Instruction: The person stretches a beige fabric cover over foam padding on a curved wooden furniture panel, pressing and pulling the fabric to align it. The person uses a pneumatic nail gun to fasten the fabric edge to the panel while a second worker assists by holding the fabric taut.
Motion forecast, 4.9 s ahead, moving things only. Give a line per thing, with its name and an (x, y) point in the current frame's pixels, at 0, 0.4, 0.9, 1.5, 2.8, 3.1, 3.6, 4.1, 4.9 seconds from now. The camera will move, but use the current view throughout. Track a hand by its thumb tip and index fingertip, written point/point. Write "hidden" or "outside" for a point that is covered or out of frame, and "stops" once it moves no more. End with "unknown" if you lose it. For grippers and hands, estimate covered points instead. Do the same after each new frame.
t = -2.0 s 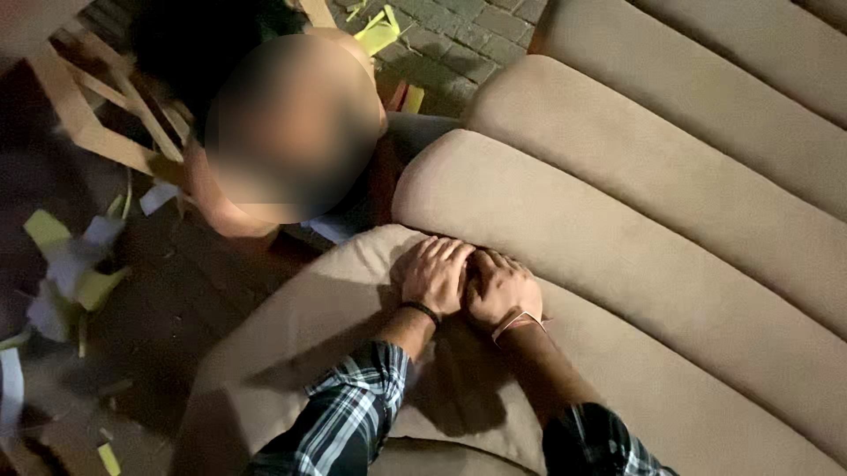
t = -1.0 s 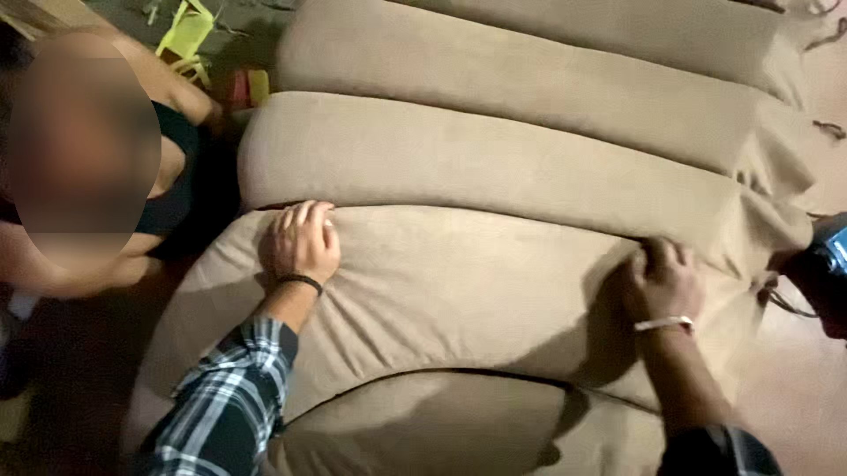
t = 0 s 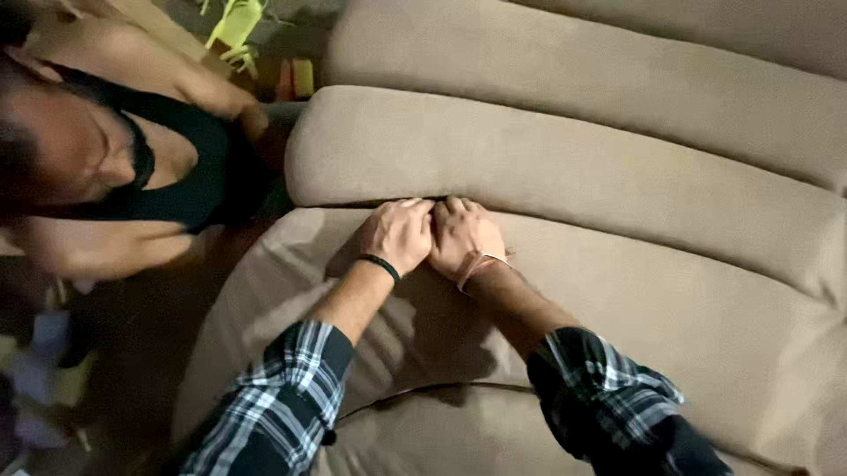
beige fabric cover: (543, 258) (553, 249) (533, 260) (551, 251) (567, 281) (587, 282) (587, 264) (590, 277) (586, 278)
left hand: (428, 215)/(429, 201) (432, 208)/(424, 207) (472, 234)/(490, 207) (522, 230)/(507, 223) (603, 248)/(590, 256) (627, 248)/(613, 251) (643, 241)/(628, 241) (653, 247)/(638, 248) (653, 255)/(641, 250)
right hand: (428, 227)/(439, 213) (432, 230)/(440, 219) (553, 263)/(546, 216) (526, 258)/(540, 211) (647, 285)/(669, 254) (666, 282)/(685, 254) (679, 276)/(701, 244) (700, 283)/(720, 252) (704, 286)/(726, 254)

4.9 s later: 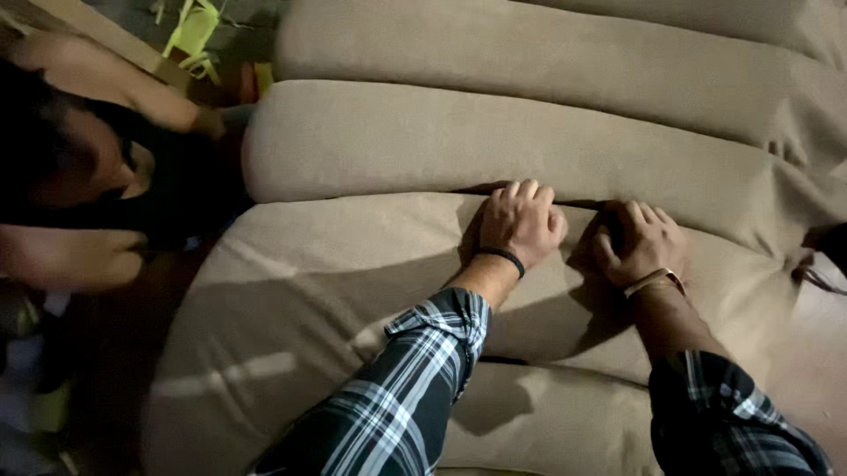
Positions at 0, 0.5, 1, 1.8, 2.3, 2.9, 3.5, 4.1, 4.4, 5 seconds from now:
beige fabric cover: (503, 238) (505, 242) (502, 223) (501, 215) (502, 223) (479, 232) (476, 228) (477, 232) (478, 232) (461, 223)
left hand: (549, 210)/(542, 208) (547, 207)/(542, 205) (475, 217)/(474, 189) (439, 198)/(434, 171) (451, 203)/(445, 177) (486, 220)/(479, 184) (420, 224)/(423, 198) (421, 223)/(424, 194) (419, 221)/(423, 193) (401, 211)/(408, 186)
right hand: (601, 236)/(616, 206) (602, 234)/(626, 202) (610, 231)/(629, 201) (599, 211)/(611, 187) (618, 205)/(634, 196) (548, 206)/(560, 199) (548, 217)/(560, 206) (541, 212)/(557, 202) (539, 211)/(555, 202) (519, 203)/(535, 193)

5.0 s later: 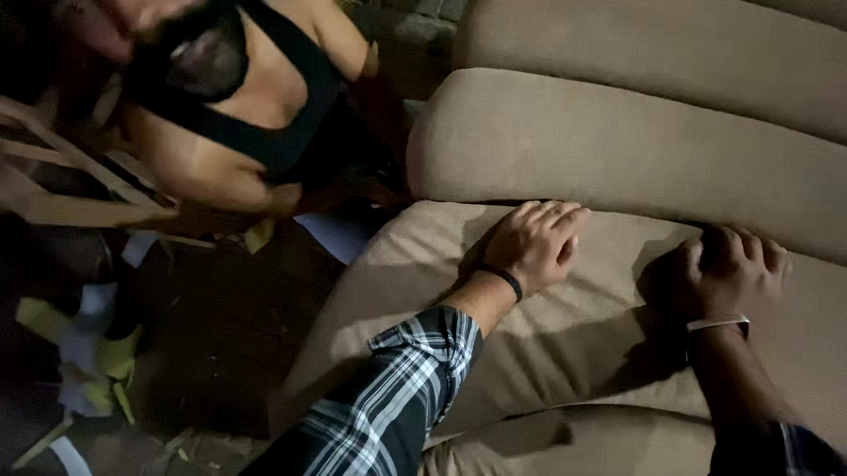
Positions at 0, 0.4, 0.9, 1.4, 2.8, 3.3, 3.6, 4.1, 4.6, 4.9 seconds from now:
beige fabric cover: (629, 258) (622, 248) (611, 235) (606, 228) (603, 231) (598, 238) stops
left hand: (569, 238)/(581, 211) (548, 224)/(559, 195) (519, 202)/(531, 176) (506, 201)/(520, 176) (510, 205)/(523, 179) (503, 210)/(518, 185) (501, 213)/(516, 187) (499, 216)/(514, 188) (503, 210)/(518, 185) (505, 209)/(519, 183)
right hand: (697, 245)/(718, 236) (669, 232)/(694, 217) (637, 207)/(664, 192) (624, 207)/(650, 191) (622, 212)/(651, 198) (616, 220)/(644, 203) (613, 221)/(642, 204) (613, 225)/(643, 208) (618, 219)/(647, 204) (618, 220)/(649, 203)

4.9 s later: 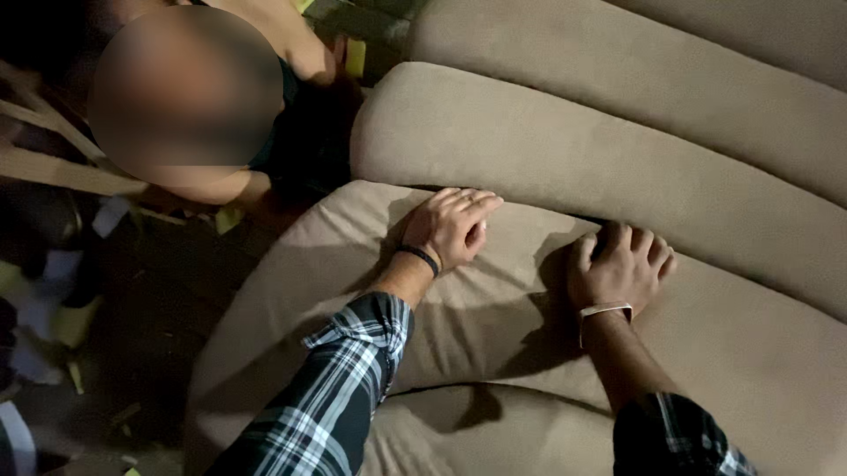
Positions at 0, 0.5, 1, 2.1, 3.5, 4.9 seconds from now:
beige fabric cover: (569, 258) (576, 263) (594, 274) (580, 296) (575, 288) (596, 289)
left hand: (479, 223)/(494, 198) (495, 236)/(510, 210) (541, 254)/(551, 222) (411, 247)/(408, 248) (377, 237)/(382, 236) (523, 257)/(520, 240)
right hand: (588, 240)/(619, 226) (604, 253)/(632, 243) (651, 261)/(680, 251) (416, 283)/(431, 229) (431, 282)/(430, 237) (542, 265)/(556, 240)

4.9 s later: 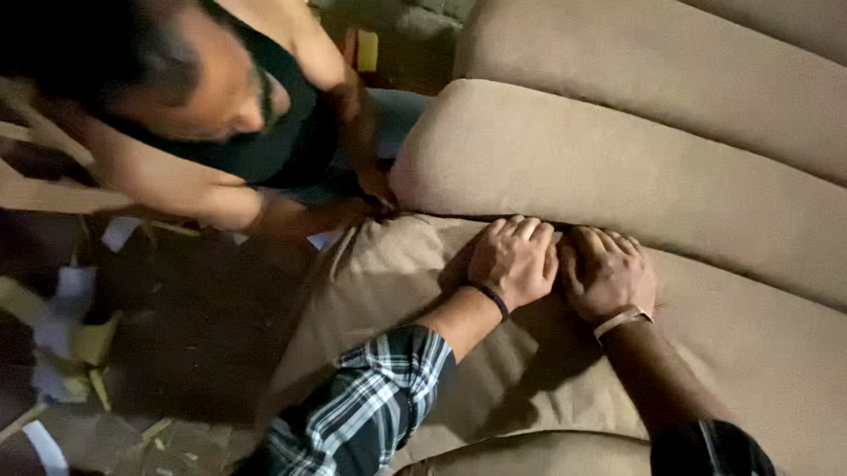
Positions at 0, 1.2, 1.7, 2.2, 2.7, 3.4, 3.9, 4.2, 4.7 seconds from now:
beige fabric cover: (622, 278) (601, 262) (580, 260) (604, 272) (605, 270) (617, 283) (633, 285) (625, 271) (651, 282)
left hand: (548, 249)/(543, 231) (466, 247)/(452, 209) (389, 259)/(384, 231) (384, 244)/(373, 228) (383, 239)/(376, 227) (384, 241)/(383, 233) (516, 219)/(505, 169) (530, 210)/(519, 151) (525, 209)/(521, 150)
right hand: (567, 255)/(578, 229) (572, 239)/(604, 213) (388, 235)/(413, 205) (398, 261)/(405, 224) (402, 258)/(417, 205) (477, 290)/(462, 226) (506, 266)/(527, 209) (515, 256)/(544, 197) (579, 219)/(631, 166)

